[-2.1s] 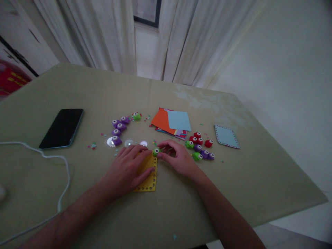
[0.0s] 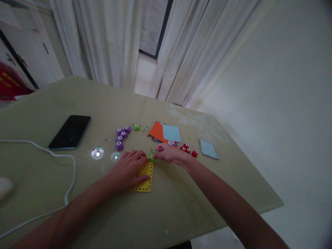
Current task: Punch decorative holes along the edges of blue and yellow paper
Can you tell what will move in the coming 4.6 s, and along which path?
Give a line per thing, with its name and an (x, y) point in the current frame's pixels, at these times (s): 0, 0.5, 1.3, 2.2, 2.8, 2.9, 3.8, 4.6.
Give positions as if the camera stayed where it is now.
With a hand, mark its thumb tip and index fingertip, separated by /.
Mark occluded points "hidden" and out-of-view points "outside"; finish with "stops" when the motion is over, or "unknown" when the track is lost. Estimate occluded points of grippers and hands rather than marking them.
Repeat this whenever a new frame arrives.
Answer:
green craft punch: (153, 159) (153, 159) hidden (177, 154) stops
left hand: (148, 176)/(150, 164) (148, 174)/(153, 157) (147, 175)/(149, 157) (141, 165)/(140, 150) (142, 164)/(141, 150) (142, 164)/(141, 150) (145, 167)/(144, 157) (129, 147)/(129, 143)
right hand: (150, 158)/(157, 153) (153, 160)/(159, 157) (150, 156)/(152, 154) (148, 171)/(151, 161) (147, 173)/(150, 163) (147, 173)/(151, 164) (150, 162)/(150, 162) (149, 167)/(151, 167)

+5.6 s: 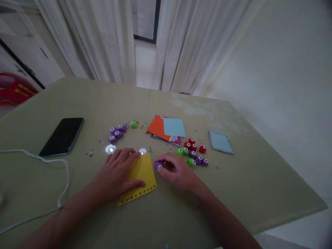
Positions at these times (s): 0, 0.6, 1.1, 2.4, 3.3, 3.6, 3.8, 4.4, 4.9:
purple craft punch: (159, 165) (161, 164) (160, 163) (159, 162) (160, 162) (159, 163) (158, 167) (154, 172) (153, 171)
left hand: (143, 179)/(140, 155) (143, 165)/(139, 156) (142, 167)/(140, 156) (143, 166)/(141, 157) (144, 166)/(141, 156) (143, 166)/(141, 156) (143, 165)/(140, 156) (143, 162)/(142, 155) (145, 183)/(147, 166)
right hand: (157, 168)/(154, 164) (160, 165)/(157, 161) (158, 165)/(157, 160) (158, 164)/(157, 160) (157, 164)/(157, 160) (156, 165)/(156, 161) (155, 169)/(153, 163) (152, 174)/(151, 165) (152, 173)/(151, 168)

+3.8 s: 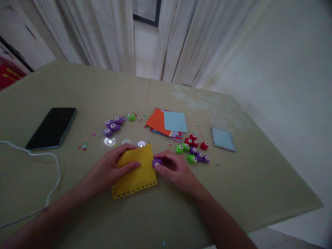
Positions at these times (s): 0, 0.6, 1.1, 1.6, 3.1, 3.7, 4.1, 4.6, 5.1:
yellow paper square: (134, 172) (135, 170) (138, 167) (138, 159) stops
purple craft punch: (157, 164) (153, 168) (152, 167) (152, 169) stops
left hand: (141, 161)/(139, 151) (141, 158)/(141, 150) (143, 179)/(145, 161) (142, 172)/(146, 156) (141, 170)/(147, 157) (141, 170)/(147, 155) (142, 176)/(147, 158) stops
right hand: (154, 166)/(152, 159) (151, 171)/(150, 161) (151, 169)/(150, 164) (153, 170)/(152, 166) (153, 173)/(152, 169) (154, 168)/(156, 163) (149, 172)/(154, 167) (150, 171)/(161, 165) (150, 171)/(156, 166)

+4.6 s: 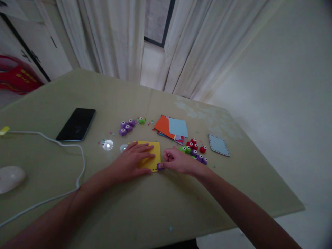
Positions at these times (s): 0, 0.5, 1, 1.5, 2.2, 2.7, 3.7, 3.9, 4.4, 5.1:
green craft punch: (142, 120) (142, 120) (142, 120) (142, 120) (155, 128) (168, 152) (165, 154) (165, 155) (164, 156) (163, 158)
left hand: (151, 171)/(155, 157) (150, 171)/(155, 157) (150, 171)/(154, 157) (150, 171)/(155, 159) (151, 169)/(156, 154) (152, 159)/(153, 148) stops
right hand: (158, 167)/(168, 162) (158, 167)/(164, 163) (167, 164)/(165, 160) (166, 151)/(163, 147) (154, 132)/(153, 127) (167, 155)/(168, 149) (166, 158)/(165, 151) (166, 158)/(165, 153) (167, 160)/(165, 155) (167, 162)/(163, 157)

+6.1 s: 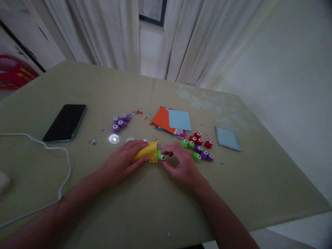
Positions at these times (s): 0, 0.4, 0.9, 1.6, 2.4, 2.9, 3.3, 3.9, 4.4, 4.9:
left hand: (148, 157)/(150, 146) (147, 158)/(150, 146) (147, 158)/(150, 146) (148, 161)/(151, 143) (147, 167)/(152, 151) stops
right hand: (163, 159)/(161, 155) (162, 158)/(162, 154) (164, 162)/(160, 159) (159, 163)/(157, 159) (160, 163)/(156, 157) (160, 159)/(159, 153) (156, 157)/(159, 155) (156, 159)/(166, 156) (156, 159)/(166, 157) (159, 158)/(159, 157)

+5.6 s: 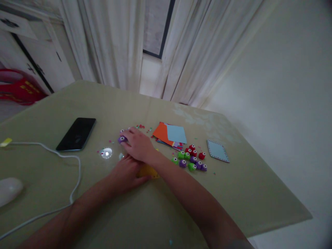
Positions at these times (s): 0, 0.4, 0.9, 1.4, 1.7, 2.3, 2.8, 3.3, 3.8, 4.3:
yellow paper square: (147, 170) (148, 172) (142, 157) (142, 161) stops
purple craft punch: (123, 140) (138, 145) (165, 160) (160, 161) (159, 163) (157, 163) (157, 164) (155, 163) stops
left hand: (148, 176)/(149, 162) (148, 182)/(154, 166) (144, 165)/(147, 154) (147, 170)/(148, 157) (147, 172)/(148, 156) (147, 171)/(149, 155) stops
right hand: (123, 142)/(121, 138) (138, 143)/(137, 143) (162, 162)/(163, 157) (160, 165)/(159, 160) (160, 166)/(159, 160) (157, 167)/(157, 161) (159, 167)/(156, 162) (157, 165)/(154, 159) (156, 165)/(155, 159) (153, 161)/(156, 158)

